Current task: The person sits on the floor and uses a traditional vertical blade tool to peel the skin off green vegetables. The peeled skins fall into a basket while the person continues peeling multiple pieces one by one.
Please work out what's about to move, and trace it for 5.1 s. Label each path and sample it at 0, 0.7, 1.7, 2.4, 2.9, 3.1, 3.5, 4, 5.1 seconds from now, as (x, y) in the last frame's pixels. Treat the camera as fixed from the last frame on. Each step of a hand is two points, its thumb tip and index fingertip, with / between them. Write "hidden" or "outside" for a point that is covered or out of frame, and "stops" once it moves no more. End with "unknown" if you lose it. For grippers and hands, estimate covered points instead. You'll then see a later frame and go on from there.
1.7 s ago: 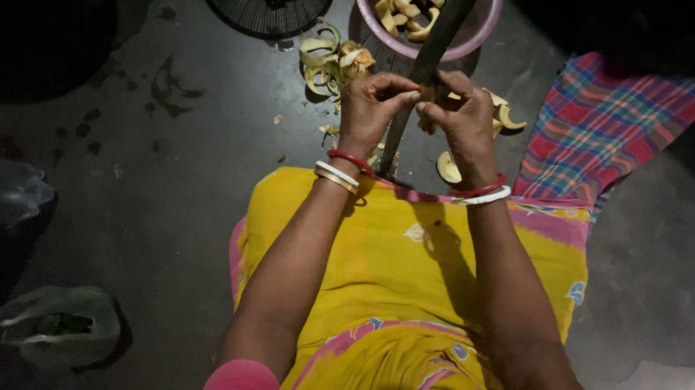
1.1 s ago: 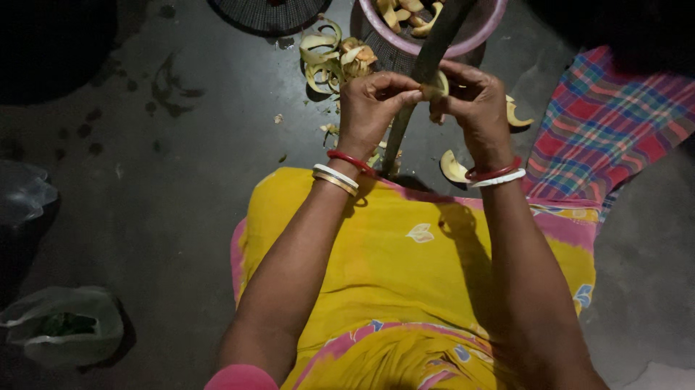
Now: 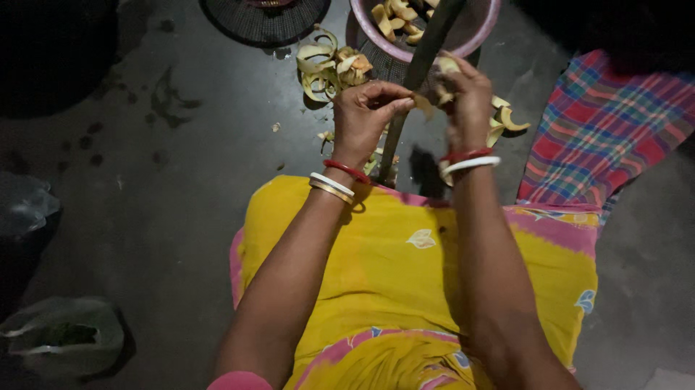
curved green-skinned vegetable slice: (445, 76) (451, 117) (422, 130) (428, 127) (425, 129) (426, 130) (426, 130) (427, 128) (422, 122)
left hand: (409, 103)/(409, 94) (382, 103)/(369, 100) (412, 107)/(414, 108) (410, 112)/(413, 107) (412, 115)/(412, 111) (409, 115)/(411, 109) (407, 117)/(410, 110) (410, 113)/(412, 110) (412, 105)/(411, 99)
right hand: (447, 70)/(442, 53) (468, 127)/(453, 86) (425, 151)/(431, 132) (437, 147)/(434, 132) (432, 153)/(430, 140) (432, 153)/(432, 139) (437, 153)/(434, 135) (436, 151)/(433, 136) (428, 135)/(424, 133)

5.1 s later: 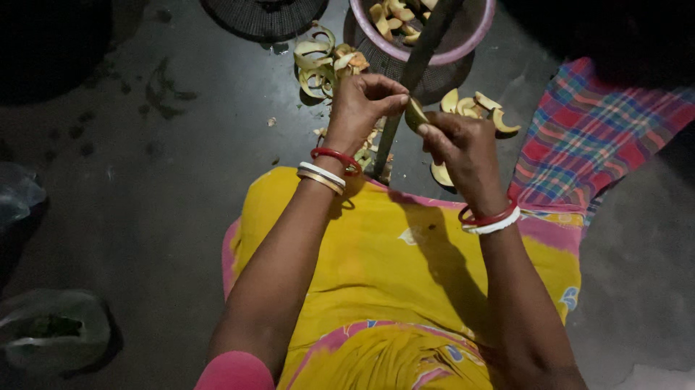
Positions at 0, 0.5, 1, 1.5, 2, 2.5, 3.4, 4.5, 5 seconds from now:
curved green-skinned vegetable slice: (416, 115) (421, 108) (423, 116) (424, 116) (421, 110) (424, 110) (427, 113) (427, 108) (427, 102)
left hand: (406, 99)/(405, 93) (407, 105)/(407, 98) (412, 106)/(414, 99) (414, 108)/(416, 97) (411, 105)/(412, 93) (413, 115)/(415, 96) (414, 112)/(414, 105) (418, 101)/(420, 91) (418, 98)/(417, 90)
right hand: (421, 128)/(417, 126) (430, 121)/(423, 113) (425, 132)/(422, 128) (424, 133)/(426, 134) (420, 124)/(419, 119) (423, 131)/(422, 125) (430, 132)/(428, 125) (428, 120)/(426, 119) (425, 110)/(421, 115)

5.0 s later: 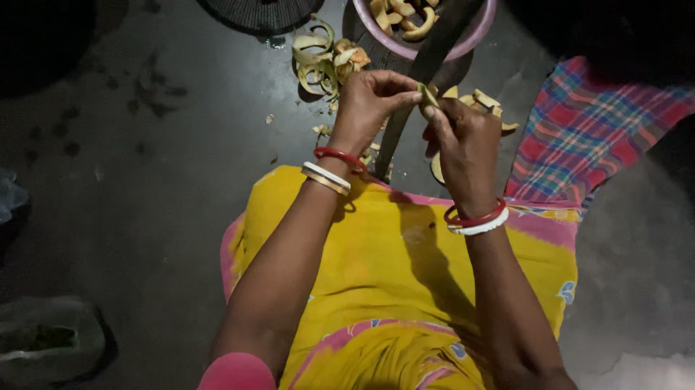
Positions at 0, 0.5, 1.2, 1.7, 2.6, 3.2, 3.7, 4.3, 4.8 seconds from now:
curved green-skinned vegetable slice: (428, 99) (421, 92) (422, 86) (417, 84) (431, 104) (427, 95) (428, 97) (429, 86) (435, 87)
left hand: (417, 95)/(417, 85) (410, 89)/(410, 84) (406, 89)/(407, 82) (404, 89)/(404, 85) (416, 95)/(418, 84) (413, 90)/(414, 82) (413, 99)/(415, 82) stops
right hand: (427, 107)/(422, 113) (419, 100)/(413, 110) (416, 96)/(420, 113) (416, 99)/(409, 102) (448, 119)/(431, 110) (435, 110)/(425, 114) (432, 110)/(422, 112) (428, 105)/(424, 102) (443, 96)/(421, 95)

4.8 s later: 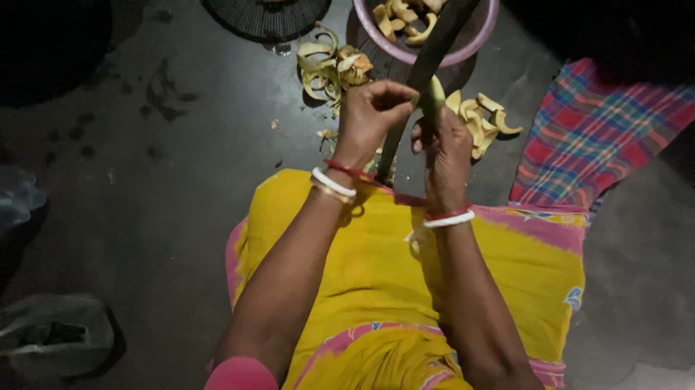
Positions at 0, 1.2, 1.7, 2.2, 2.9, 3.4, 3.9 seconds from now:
curved green-skinned vegetable slice: (434, 95) (436, 125) (434, 122) (429, 116) (426, 114) (426, 107) (428, 99)
left hand: (410, 106)/(412, 95) (413, 122)/(412, 103) (415, 107)/(417, 101) stops
right hand: (441, 105)/(420, 104) (438, 130)/(437, 121) (439, 130)/(437, 120) (436, 123)/(433, 115) (427, 118)/(422, 116) (434, 101)/(429, 111) (461, 72)/(436, 67)

